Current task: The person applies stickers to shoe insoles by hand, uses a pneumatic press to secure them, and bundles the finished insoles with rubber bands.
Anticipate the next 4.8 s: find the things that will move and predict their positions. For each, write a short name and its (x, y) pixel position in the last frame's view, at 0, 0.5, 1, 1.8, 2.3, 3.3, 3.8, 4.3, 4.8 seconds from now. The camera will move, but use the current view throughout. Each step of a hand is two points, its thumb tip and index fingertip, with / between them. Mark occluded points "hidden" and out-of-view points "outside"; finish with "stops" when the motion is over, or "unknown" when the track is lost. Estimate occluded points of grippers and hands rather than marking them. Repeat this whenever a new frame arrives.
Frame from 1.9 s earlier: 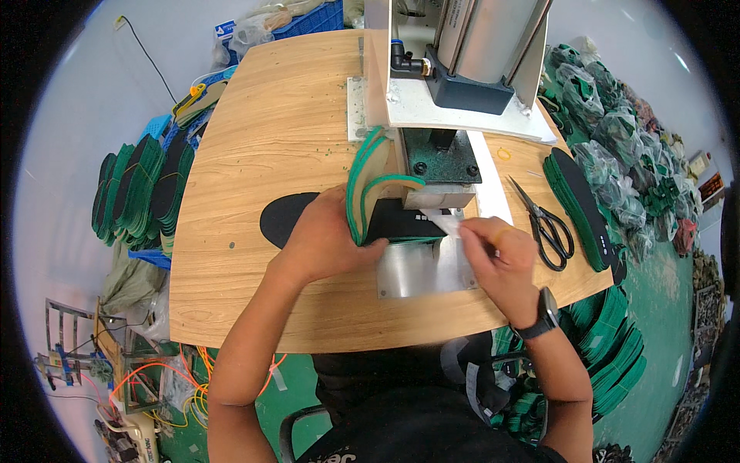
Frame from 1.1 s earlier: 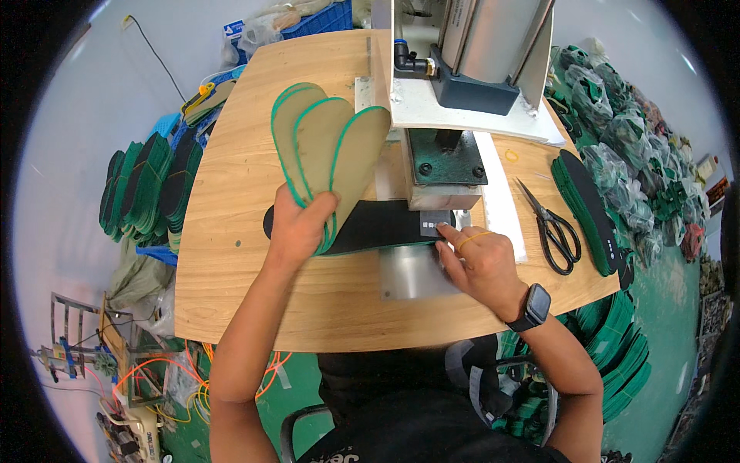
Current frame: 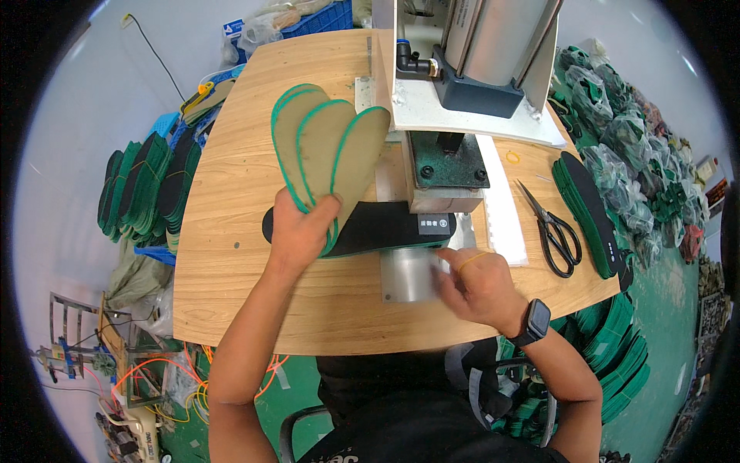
stack of black and green insoles: (339, 203) (339, 199) (360, 208) (359, 217) stops
black scissors: (550, 227) (550, 227) (550, 227) (550, 227) (550, 227) (583, 267) (525, 295) (500, 361) (478, 364)
long clear sticker strip: (501, 203) (501, 203) (501, 203) (503, 199) (491, 317) (423, 308) (456, 353) (408, 352) (423, 350)
left hand: (332, 196)/(333, 197) (330, 192)/(332, 195) (358, 214)/(356, 193) (391, 269)/(399, 224) (462, 311)/(471, 300) (399, 304)/(407, 305) (436, 340)/(438, 338) (408, 321)/(410, 325) (425, 328)/(424, 335)
right hand: (445, 273)/(443, 250) (451, 295)/(447, 263) (516, 192)/(520, 178) (505, 129)/(508, 135) (475, 368)/(476, 361) (558, 289)/(562, 275) (472, 330)/(493, 309) (484, 405)/(484, 359) (471, 407)/(471, 370)

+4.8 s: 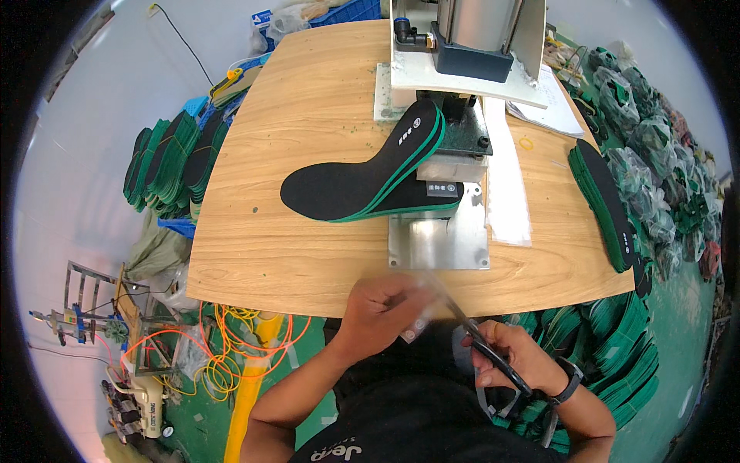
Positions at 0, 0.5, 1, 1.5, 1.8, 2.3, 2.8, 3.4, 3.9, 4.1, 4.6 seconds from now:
stack of black and green insoles: (368, 185) (368, 185) (368, 185) (368, 185) (368, 185) (368, 185) (385, 182) (340, 170) (356, 176) (356, 175) (375, 180)
black scissors: (480, 341) (482, 342) (481, 349) (575, 219) (569, 206) stops
long clear sticker strip: (420, 310) (425, 318) (425, 320) (477, 349) (462, 331) (456, 284) (459, 280) (437, 252) stops
left hand: (427, 296)/(426, 303) (437, 303)/(434, 313) (438, 315)/(437, 317) (483, 350)/(478, 344) (468, 323)/(475, 324) (397, 242)/(369, 164) (382, 213)/(382, 160) (331, 171)/(330, 152) (356, 185)/(352, 162) (358, 188)/(355, 159) (369, 204)/(367, 156)
right hand: (469, 387)/(474, 349) (470, 384)/(483, 352) (470, 390)/(491, 361) (577, 242)/(587, 243) (580, 221)/(587, 212) (465, 303)/(464, 302) (469, 295)/(464, 298) (452, 227)/(450, 249) (451, 218)/(456, 242) stops

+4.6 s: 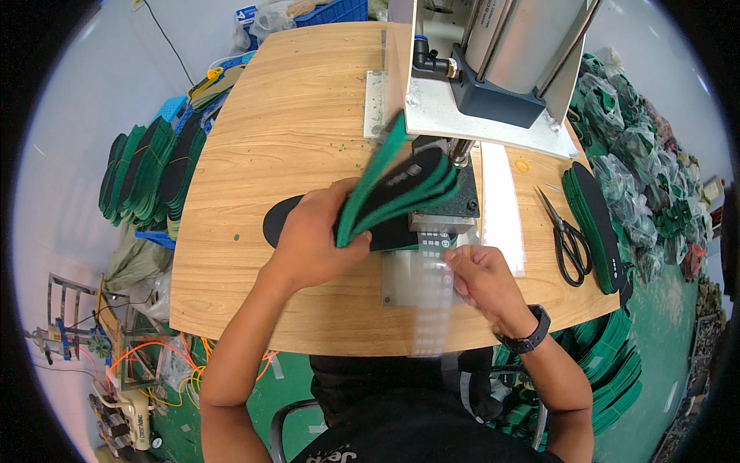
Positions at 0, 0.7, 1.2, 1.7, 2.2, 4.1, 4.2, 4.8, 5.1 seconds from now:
stack of black and green insoles: (368, 211) (362, 220) (344, 211) (348, 215) (371, 223) (364, 217) (358, 215) (331, 203) (336, 204)
long clear sticker strip: (434, 287) (425, 303) (433, 288) (433, 292) (432, 289) (448, 291) (446, 291) (435, 286) (435, 290)
left hand: (362, 238)/(359, 184) (358, 228)/(357, 195) (334, 218)/(335, 210) (344, 222)/(344, 205) (368, 252)/(364, 176) (356, 243)/(352, 184) (354, 240)/(350, 187) (323, 219)/(317, 212) (328, 220)/(322, 208)
right hand: (448, 251)/(449, 275) (436, 304)/(435, 321) (444, 250)/(454, 275) (443, 249)/(454, 274) (446, 270)/(446, 288) (463, 279)/(462, 295) (461, 283)/(461, 299) (445, 251)/(452, 271) (445, 250)/(453, 273)

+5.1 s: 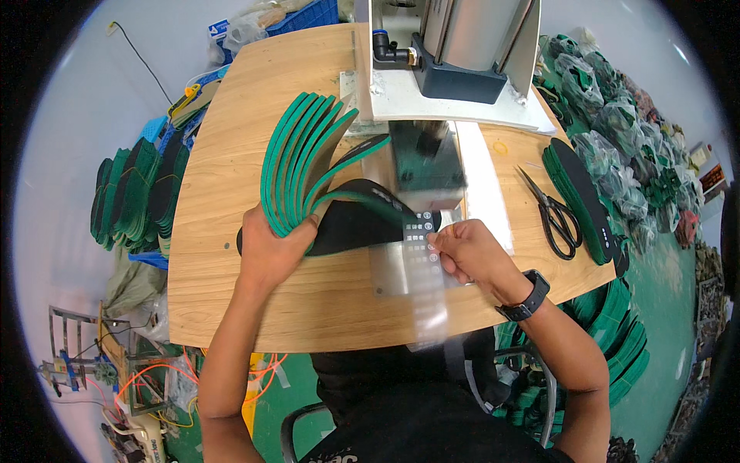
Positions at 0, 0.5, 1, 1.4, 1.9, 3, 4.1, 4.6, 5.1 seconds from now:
stack of black and green insoles: (318, 203) (348, 215) (327, 210) (301, 208) (303, 205) (313, 256) (290, 238) (330, 304) (270, 249)
stack of black and green insoles: (579, 199) (579, 199) (579, 199) (579, 199) (579, 199) (579, 199) (591, 204) (600, 379) (243, 304)
long clear sticker strip: (425, 278) (426, 282) (439, 284) (422, 282) (419, 279) (483, 255) (516, 270) stops
small clear sticker piece: hidden hidden hidden hidden hidden hidden (337, 182) (407, 386) hidden
left hand: (312, 219)/(305, 208) (342, 252)/(325, 177) (319, 231)/(312, 187) (293, 224)/(286, 211) (296, 223)/(288, 211) (303, 289)/(292, 231) (259, 290)/(249, 233) (260, 320)/(275, 296) (183, 334)/(159, 289)
right hand: (430, 237)/(441, 260) (434, 246)/(442, 265) (450, 242)/(449, 257) (430, 241)/(438, 259) (425, 239)/(439, 260) (494, 177)/(495, 194) (576, 196)/(593, 189) (610, 279)/(575, 239) (277, 355)/(263, 231)

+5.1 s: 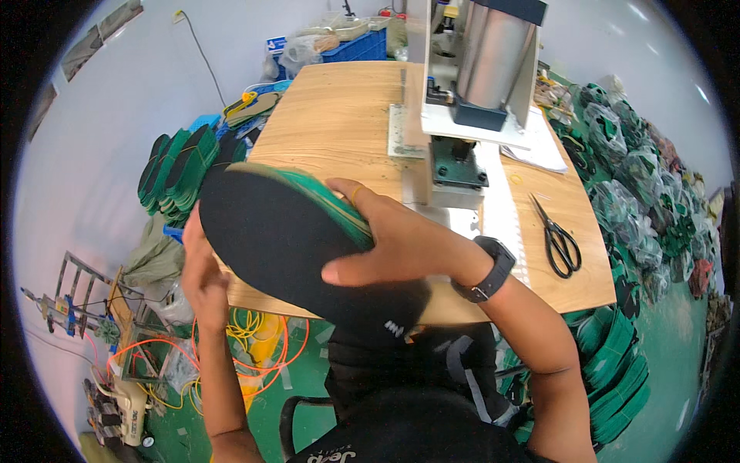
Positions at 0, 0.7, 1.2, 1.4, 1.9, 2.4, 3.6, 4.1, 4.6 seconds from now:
stack of black and green insoles: (335, 208) (314, 235) (301, 241) (305, 255) (328, 405) (358, 393) (555, 290) (521, 289) (574, 307)
stack of black and green insoles: (301, 249) (302, 268) (292, 281) (299, 293) (330, 437) (377, 443) (582, 320) (561, 316) (612, 337)
yellow rubber band: hidden (357, 219) (345, 219) (349, 253) (368, 378) (394, 345) (551, 375) (514, 321) (557, 370)
left hand: (234, 270)/(225, 227) (237, 267)/(257, 217) (242, 280)/(268, 220) (222, 263)/(268, 229) (352, 362)/(370, 362) (385, 306)/(382, 301) (506, 401)/(514, 390) (501, 351)/(479, 269) (541, 388)/(561, 350)
right hand: (329, 277)/(331, 196) (341, 288)/(323, 213) (333, 297)/(312, 209) (338, 303)/(321, 232) outside/(315, 403) outside/(365, 374) (575, 340)/(582, 293) (573, 317)/(608, 305) (577, 371)/(586, 343)

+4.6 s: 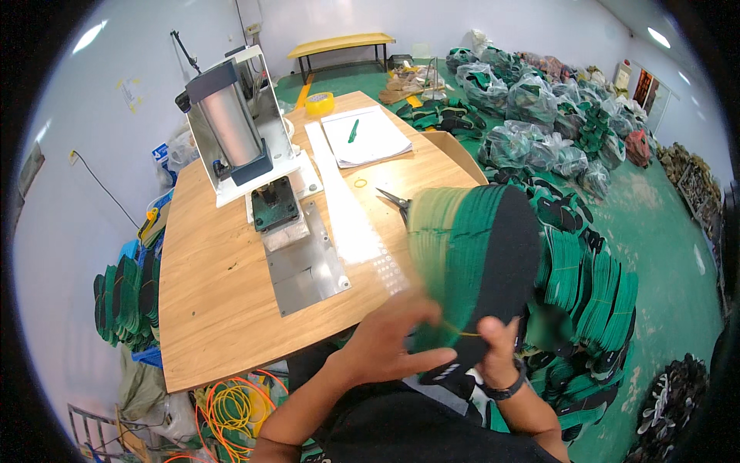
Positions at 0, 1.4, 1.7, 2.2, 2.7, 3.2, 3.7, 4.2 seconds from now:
banded bundle of green insoles: (126, 295) (126, 295) (126, 295) (139, 283) (127, 267) (227, 317) (225, 319) (223, 312)
left hand: (437, 356)/(436, 313) (137, 321)/(133, 316) (109, 300)/(105, 303) (140, 299)/(125, 296) (134, 285)/(113, 276) (220, 341)/(193, 314) (220, 327)/(184, 299) (221, 323)/(188, 297)
right hand: (476, 322)/(482, 289) (303, 343)/(295, 322) (306, 349)/(300, 340) (293, 351)/(291, 343) (290, 344)/(285, 336) (234, 333)/(242, 290) (237, 351)/(232, 296) (241, 331)/(234, 289)

